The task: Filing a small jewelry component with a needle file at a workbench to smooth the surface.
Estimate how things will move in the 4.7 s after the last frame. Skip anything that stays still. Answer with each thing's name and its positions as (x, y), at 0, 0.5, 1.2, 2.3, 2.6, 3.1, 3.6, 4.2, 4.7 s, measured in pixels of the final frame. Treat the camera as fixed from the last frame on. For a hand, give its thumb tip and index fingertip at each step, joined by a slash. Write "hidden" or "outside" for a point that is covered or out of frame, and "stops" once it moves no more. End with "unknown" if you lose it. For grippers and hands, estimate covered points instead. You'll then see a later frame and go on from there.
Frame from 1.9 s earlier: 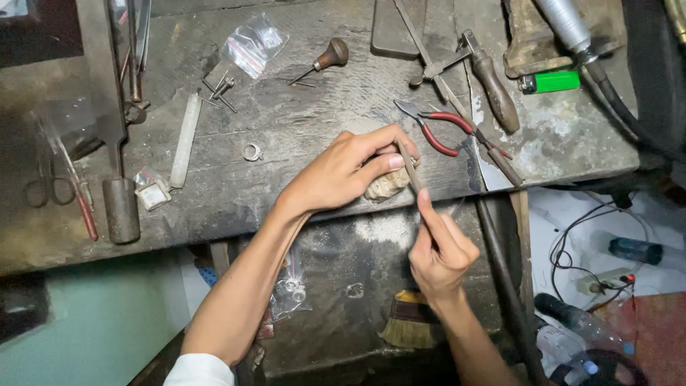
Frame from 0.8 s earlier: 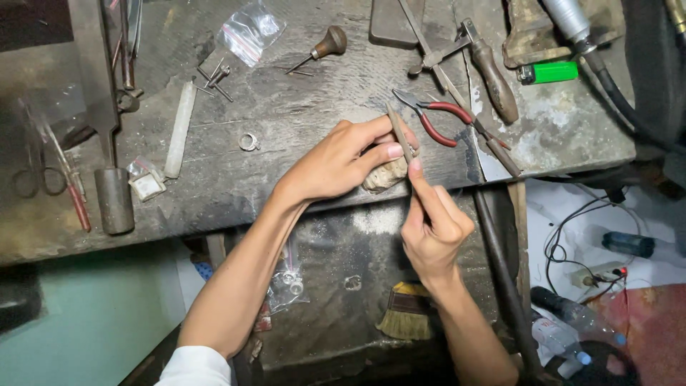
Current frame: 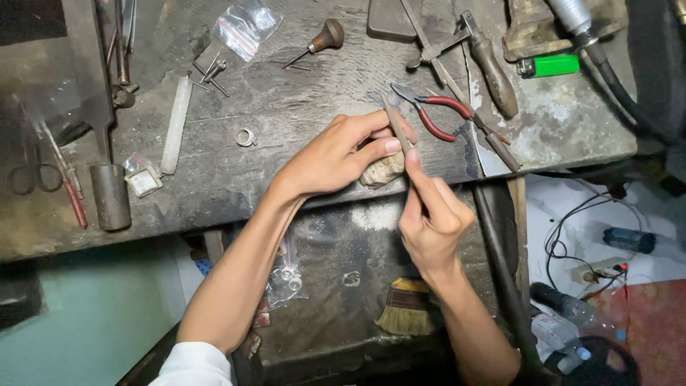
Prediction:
metal needle file: (400, 133) (404, 141) (426, 177) (414, 132) (430, 170) (414, 171) (401, 131) (412, 167) (412, 166)
right hand: (420, 175)/(408, 157) (421, 184)/(410, 165) (441, 214)/(439, 194) (431, 174)/(425, 148) (445, 213)/(444, 193) (426, 211)/(424, 194) (419, 180)/(409, 159) (428, 213)/(418, 193) (428, 212)/(419, 188)

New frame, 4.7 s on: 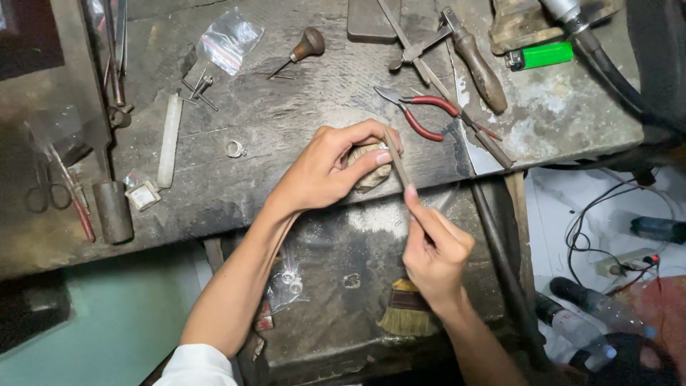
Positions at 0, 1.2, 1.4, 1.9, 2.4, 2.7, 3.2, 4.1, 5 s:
metal needle file: (399, 167) (388, 139) (418, 144) (400, 173) (398, 179) (400, 147) (401, 156) (405, 166) (392, 129)
right hand: (418, 212)/(407, 189) (406, 184)/(393, 166) (432, 193)/(435, 163) (401, 222)/(406, 193) (395, 225)/(404, 195) (403, 199)/(407, 169) (403, 206)/(408, 178) (420, 211)/(412, 195) (410, 177)/(399, 157)

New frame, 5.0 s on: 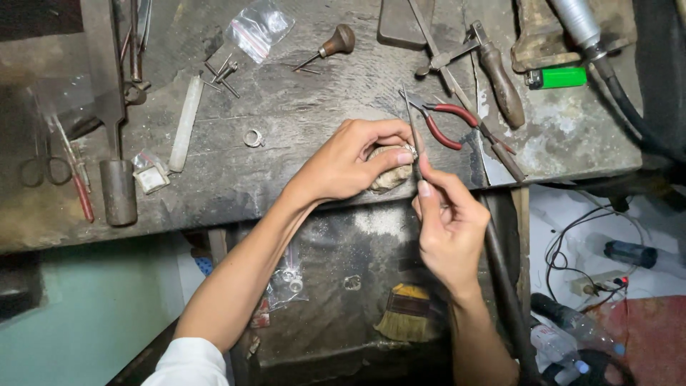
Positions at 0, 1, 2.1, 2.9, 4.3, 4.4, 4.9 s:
metal needle file: (415, 135) (421, 141) (424, 149) (409, 176) (422, 142) (418, 180) (417, 134)
right hand: (428, 184)/(419, 163) (418, 197)/(413, 174) (409, 198)/(411, 179) (383, 218)/(394, 203) (420, 196)/(415, 182) (413, 227)/(408, 215) (425, 183)/(418, 172)

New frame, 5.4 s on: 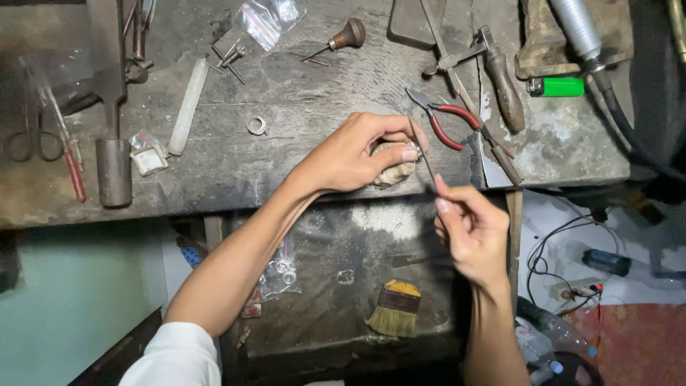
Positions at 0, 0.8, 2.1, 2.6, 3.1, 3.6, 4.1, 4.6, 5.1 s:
metal needle file: (426, 159) (422, 156) (418, 163) (407, 173) (408, 175) (426, 151) (429, 137) (416, 177) (424, 153)
right hand: (440, 200)/(432, 190) (431, 205)/(421, 191) (397, 203)/(402, 189) (377, 205)/(390, 192) (383, 212)/(391, 200) (407, 198)/(409, 184) (416, 184)/(414, 173) (407, 221)/(404, 211) (410, 204)/(408, 189)

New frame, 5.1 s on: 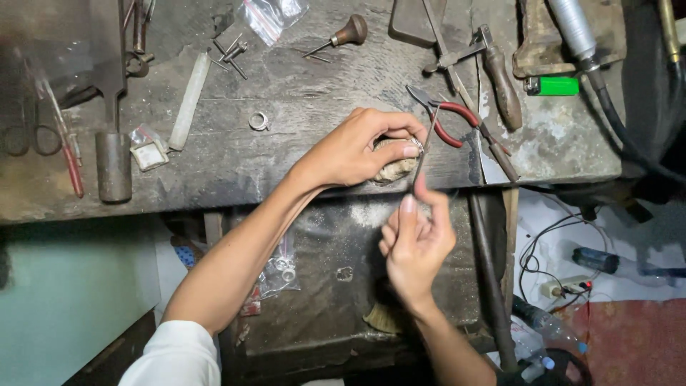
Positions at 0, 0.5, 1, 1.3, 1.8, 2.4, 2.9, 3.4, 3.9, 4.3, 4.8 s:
metal needle file: (424, 151) (426, 126) (423, 165) (423, 163) (438, 165) (413, 185) (420, 161) (416, 164) (433, 131) (422, 167) (429, 129)
right hand: (410, 202)/(408, 187) (425, 178)/(422, 168) (422, 212)/(417, 200) (428, 209)/(423, 197) (432, 219)/(440, 188) (405, 234)/(414, 203) (394, 207)/(404, 195) (391, 208)/(404, 193) (416, 182)/(422, 165) (411, 215)/(412, 198) (425, 181)/(423, 168)

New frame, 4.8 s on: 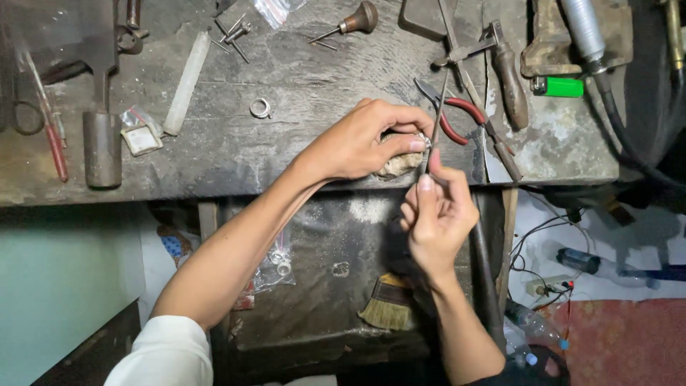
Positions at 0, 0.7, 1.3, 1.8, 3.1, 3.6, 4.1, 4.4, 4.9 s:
metal needle file: (436, 125) (441, 121) (442, 134) (437, 141) (434, 133) (461, 126) (440, 162) (432, 168) (447, 168)
left hand: (424, 146)/(435, 142) (424, 147)/(436, 142) (424, 146)/(436, 140) (423, 146)/(436, 140) (426, 147)/(435, 143) (425, 144)/(441, 140) (420, 137)/(437, 135) (416, 129)/(438, 131) (435, 152)/(439, 129)
right hand: (429, 178)/(428, 165) (424, 176)/(426, 156) (412, 177)/(424, 167) (403, 180)/(418, 170) (427, 187)/(428, 178) (462, 179)/(481, 146) (444, 207)/(447, 183) (440, 208)/(441, 184) (444, 214)/(450, 190)

